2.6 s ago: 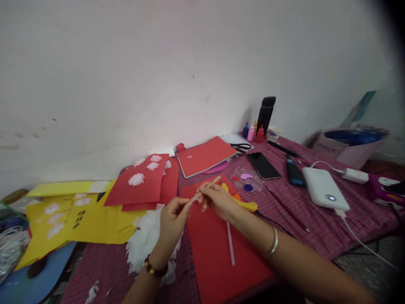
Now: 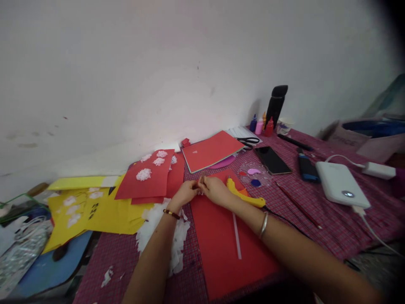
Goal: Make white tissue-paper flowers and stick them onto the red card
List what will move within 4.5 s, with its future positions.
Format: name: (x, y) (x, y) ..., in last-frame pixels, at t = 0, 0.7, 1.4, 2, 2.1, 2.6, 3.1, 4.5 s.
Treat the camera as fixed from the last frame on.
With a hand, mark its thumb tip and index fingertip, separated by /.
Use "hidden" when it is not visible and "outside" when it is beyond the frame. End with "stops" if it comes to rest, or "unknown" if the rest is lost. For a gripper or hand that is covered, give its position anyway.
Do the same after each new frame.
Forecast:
thin wooden stick: (202, 181) (210, 186) (213, 178) (213, 179) (213, 179) (212, 180) stops
left hand: (199, 191)/(203, 191) (176, 186)/(179, 187) (186, 191)/(188, 193) (194, 196)/(195, 196) (197, 201)/(196, 195) (192, 193)/(196, 195) (192, 194)/(195, 194) (193, 198)/(195, 194)
right hand: (200, 184)/(200, 189) (204, 188)/(206, 192) (208, 177)/(208, 181) (206, 180)/(206, 183) (206, 180)/(206, 183) (205, 181)/(205, 184) (204, 182)/(205, 185) (206, 180)/(205, 188)

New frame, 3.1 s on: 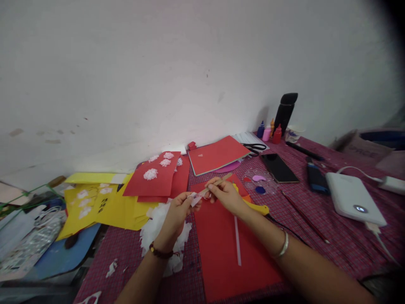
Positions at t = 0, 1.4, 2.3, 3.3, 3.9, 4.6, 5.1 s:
small white tissue piece: (196, 199) (197, 196) (201, 197) (202, 190) (208, 192) stops
left hand: (195, 196)/(198, 196) (196, 199)/(198, 196) (197, 200)/(196, 202) (200, 196)/(203, 195) (198, 191)/(200, 190) (204, 193)/(204, 196) (204, 193)/(204, 197)
right hand: (208, 185)/(208, 187) (209, 183)/(208, 191) (210, 186)/(207, 186) (214, 179)/(211, 183) (216, 177)/(215, 183) (214, 182)/(213, 186) (212, 182)/(212, 187)

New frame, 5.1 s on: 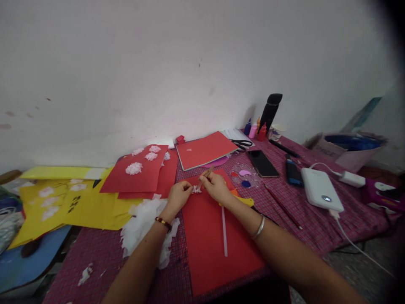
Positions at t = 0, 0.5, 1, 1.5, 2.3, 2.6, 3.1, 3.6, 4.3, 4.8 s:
thin wooden stick: (205, 177) (200, 178) (194, 177) (203, 172) (207, 175) (208, 173) (208, 174) (209, 171) (213, 172) (209, 172)
small white tissue piece: hidden hidden hidden hidden hidden (166, 175) (183, 180) (182, 179) (188, 178) (190, 179)
left hand: (192, 188)/(192, 191) (192, 188)/(192, 191) (193, 188)/(195, 189) (182, 177)/(185, 181) (158, 197)/(152, 198) (166, 174)/(164, 178) (185, 178)/(183, 183) (175, 172)/(179, 179) (188, 179)/(189, 180) (188, 179)/(188, 180)
right hand: (201, 176)/(201, 182) (198, 180)/(197, 183) (192, 180)/(192, 182) (200, 172)/(201, 177) (201, 175)/(203, 181) (205, 173)/(200, 173) (203, 173)/(198, 174) (207, 170)/(201, 171) (209, 167)/(202, 172) (208, 170)/(204, 172)

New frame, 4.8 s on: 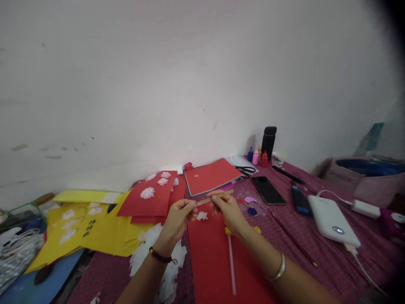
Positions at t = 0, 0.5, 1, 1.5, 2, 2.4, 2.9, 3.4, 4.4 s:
thin wooden stick: (214, 198) (214, 196) (216, 197) (212, 203) (211, 204) (209, 204) (205, 200) (210, 200) (213, 202)
small white tissue piece: (197, 203) (199, 203) (202, 204) (202, 216) (202, 215) (201, 215) (201, 215) (201, 214) hidden
left hand: (195, 203)/(195, 205) (196, 203)/(196, 204) (198, 204)/(200, 207) (195, 220)/(197, 217) (196, 216)/(197, 220) (196, 216)/(197, 220) (196, 217)/(197, 219) (196, 215)/(197, 219) (170, 229)/(170, 232)
right hand: (213, 196)/(209, 197) (214, 195)/(210, 196) (214, 194)/(210, 197) (208, 204)/(208, 210) (208, 204)/(209, 209) (206, 205)/(206, 211) (202, 204)/(203, 208) (207, 198)/(209, 203) (208, 201)/(210, 206)

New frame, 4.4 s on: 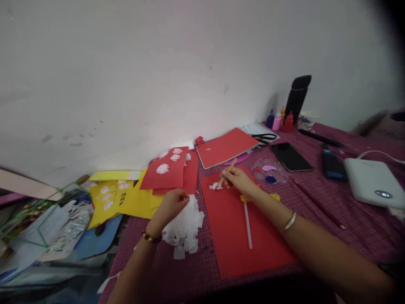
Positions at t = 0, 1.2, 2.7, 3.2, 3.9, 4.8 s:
left hand: (187, 199)/(187, 201) (175, 201)/(174, 190) (210, 191)/(209, 189) (200, 186)/(202, 188) (205, 190)/(206, 189) (206, 189)/(206, 188)
right hand: (222, 172)/(224, 177) (220, 173)/(223, 180) (220, 174)/(220, 179) (223, 171)/(220, 174) (218, 177)/(217, 185) (216, 180)/(212, 185)

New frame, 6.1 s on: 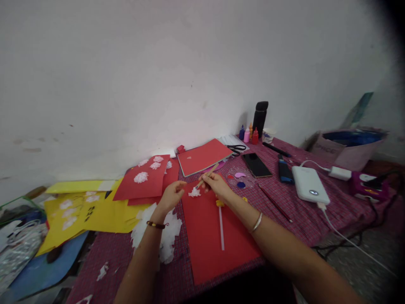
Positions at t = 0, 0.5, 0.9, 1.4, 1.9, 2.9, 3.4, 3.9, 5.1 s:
thin wooden stick: (207, 176) (204, 179) (199, 183) (197, 185) (195, 184) (201, 179) (194, 187) (195, 181) (198, 181)
left hand: (186, 191)/(188, 184) (192, 192)/(194, 194) (193, 191)/(193, 193) (193, 191)/(193, 193) (193, 190)/(193, 194) (184, 191)/(189, 188) (186, 191)/(187, 194) (188, 201)/(190, 196) (190, 193)/(191, 194)
right hand: (202, 175)/(200, 180) (198, 182)/(198, 185) (196, 186)/(194, 190) (195, 187)/(194, 191) (193, 188)/(193, 191) (199, 181)/(198, 185) (194, 188)/(192, 192) (193, 185)/(193, 188) (195, 184)/(193, 187)

